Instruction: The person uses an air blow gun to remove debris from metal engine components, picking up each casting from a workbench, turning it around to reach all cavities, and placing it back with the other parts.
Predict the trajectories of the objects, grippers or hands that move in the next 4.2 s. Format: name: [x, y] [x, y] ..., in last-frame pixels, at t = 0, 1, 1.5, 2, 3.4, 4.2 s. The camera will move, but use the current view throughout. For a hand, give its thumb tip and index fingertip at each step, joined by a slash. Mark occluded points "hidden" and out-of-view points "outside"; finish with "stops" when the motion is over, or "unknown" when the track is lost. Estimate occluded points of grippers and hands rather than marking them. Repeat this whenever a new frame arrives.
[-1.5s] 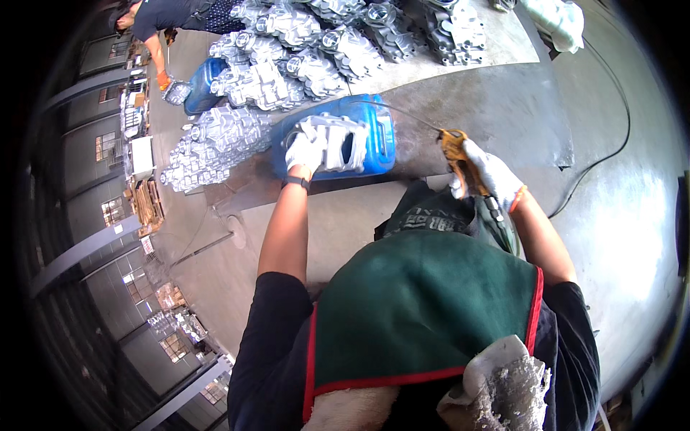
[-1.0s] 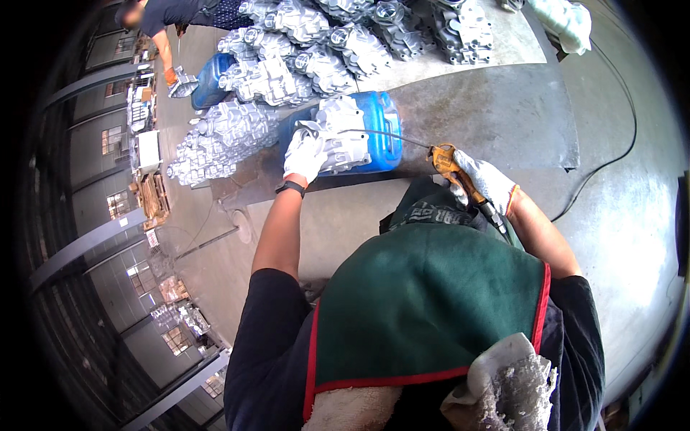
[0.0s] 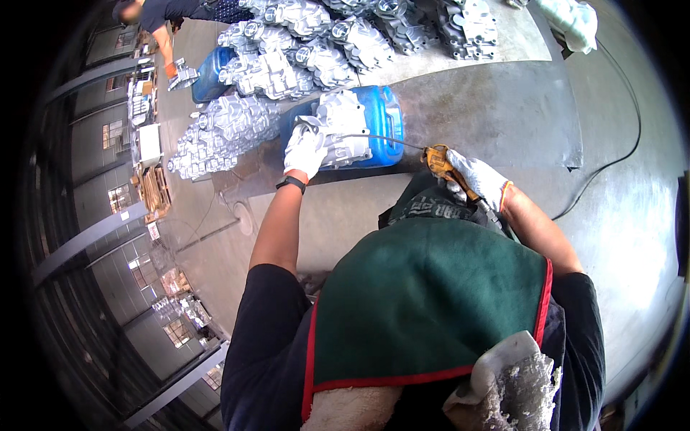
right hand: [449, 151]/[440, 176] [449, 162]/[440, 182] [456, 157]/[449, 185] [453, 157]/[443, 181] [440, 149]/[424, 164] [441, 147]/[430, 169]

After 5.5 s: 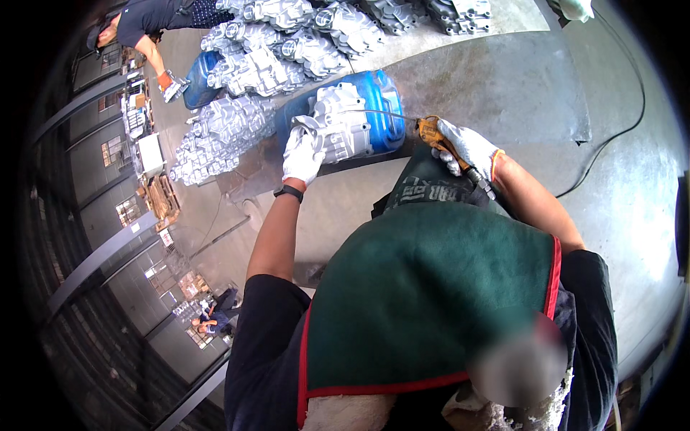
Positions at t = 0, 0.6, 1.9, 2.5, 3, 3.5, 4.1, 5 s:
silver metal engine casting: [336, 124] [307, 134] [337, 108] [342, 116] [349, 114] [319, 117] [340, 117] [324, 128]
yellow air blow gun: [436, 136] [442, 139] [468, 118] [415, 93] [423, 86] [444, 102] [481, 96] [414, 105]
left hand: [321, 153]/[308, 132] [284, 160]/[278, 146] [335, 117]/[313, 111] [318, 120]/[306, 118] [328, 119]/[309, 107] [316, 109]/[294, 102] [373, 95]/[364, 84] [218, 200]/[215, 208]
right hand: [439, 122]/[433, 148] [454, 135]/[451, 164] [476, 98]/[459, 117] [414, 74]/[407, 91] [424, 72]/[419, 88] [443, 88]/[437, 96] [487, 78]/[474, 90] [407, 93]/[412, 102]

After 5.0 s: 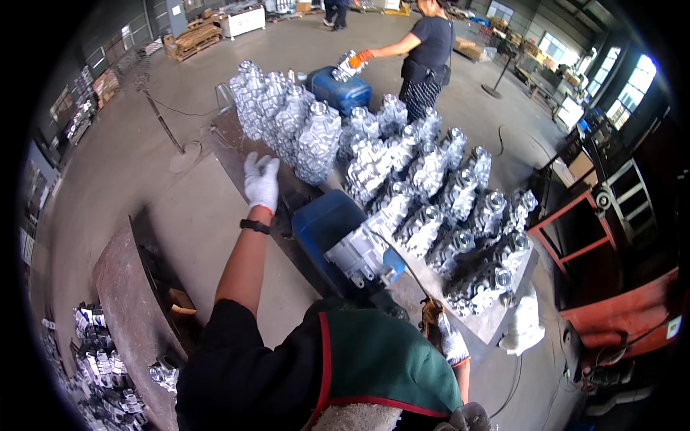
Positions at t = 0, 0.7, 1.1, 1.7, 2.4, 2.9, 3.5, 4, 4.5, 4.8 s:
silver metal engine casting: [360, 255] [360, 255] [360, 255] [360, 255] [360, 255] [365, 254] [355, 232] stops
yellow air blow gun: [431, 318] [429, 310] [439, 325] [443, 325] [444, 349] [440, 334] [448, 340] [440, 327] [448, 328] [442, 340]
left hand: [274, 160]/[255, 152] [187, 148]/[165, 155] [257, 156]/[251, 160] [198, 96]/[183, 102] [322, 211]/[317, 199] [354, 229]/[339, 236] [331, 202]/[320, 221] unknown
right hand: [442, 314]/[427, 314] [445, 303]/[428, 303] [455, 323]/[435, 320] [458, 324]/[440, 318] [459, 337]/[444, 334] [454, 326]/[436, 337] [466, 330]/[441, 335] [453, 318]/[433, 325] [461, 318]/[439, 323] [456, 330]/[435, 335]

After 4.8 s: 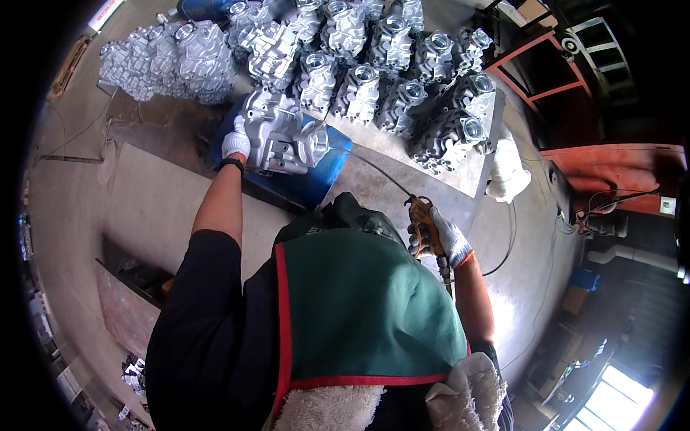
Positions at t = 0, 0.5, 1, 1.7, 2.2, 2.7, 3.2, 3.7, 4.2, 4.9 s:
yellow air blow gun: [423, 221] [415, 213] [426, 238] [419, 238] [422, 226] [422, 229] [420, 224] [407, 213] [407, 226] [411, 238]
right hand: [435, 207]/[413, 216] [426, 199]/[405, 211] [439, 224]/[417, 233] [431, 224]/[409, 232] [436, 213]/[411, 223] [437, 221]/[416, 230] [432, 218]/[415, 243] [419, 204]/[398, 221] [416, 219]/[401, 236] [423, 233]/[406, 248]

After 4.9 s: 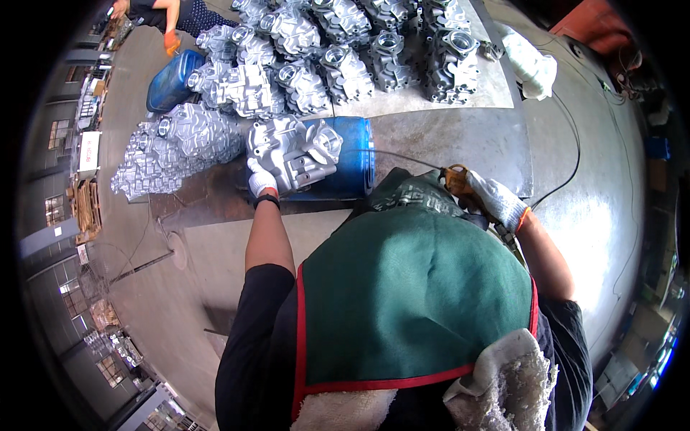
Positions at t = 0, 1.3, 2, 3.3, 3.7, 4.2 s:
silver metal engine casting: [292, 154] [308, 147] [312, 135] stops
yellow air blow gun: [459, 183] [441, 161] [456, 201] [449, 185] [436, 189] [445, 187]
left hand: [248, 158]/[261, 174] [300, 181]/[295, 170] [311, 113]/[300, 113] stops
right hand: [466, 172]/[461, 195] [453, 148]/[434, 167] [465, 189]/[451, 206] [455, 175]/[444, 196] [443, 176]/[434, 199] [451, 177]/[439, 199]

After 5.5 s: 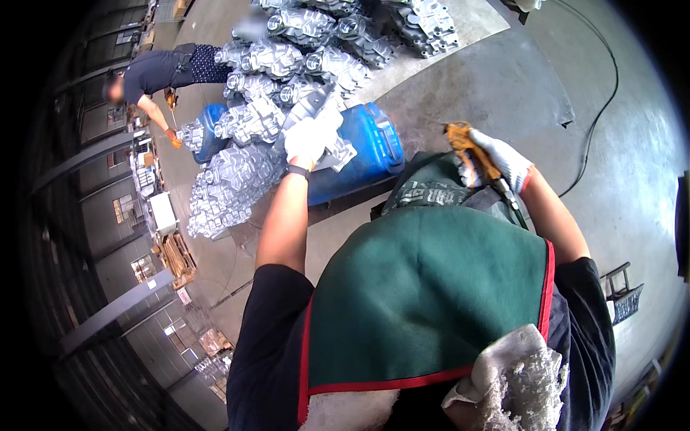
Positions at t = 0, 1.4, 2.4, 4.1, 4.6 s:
silver metal engine casting: [321, 129] [349, 133] [321, 140] [288, 140] [331, 147]
yellow air blow gun: [466, 145] [432, 164] [491, 107] [366, 112] [404, 99]
left hand: [325, 127]/[315, 131] [356, 173]/[363, 163] [317, 172]/[315, 165] [316, 124]/[309, 135] [284, 158]/[294, 151]
right hand: [471, 132]/[457, 150] [441, 161]/[454, 177] [500, 114]/[515, 118] [360, 104]/[372, 114] [402, 86]/[404, 100]

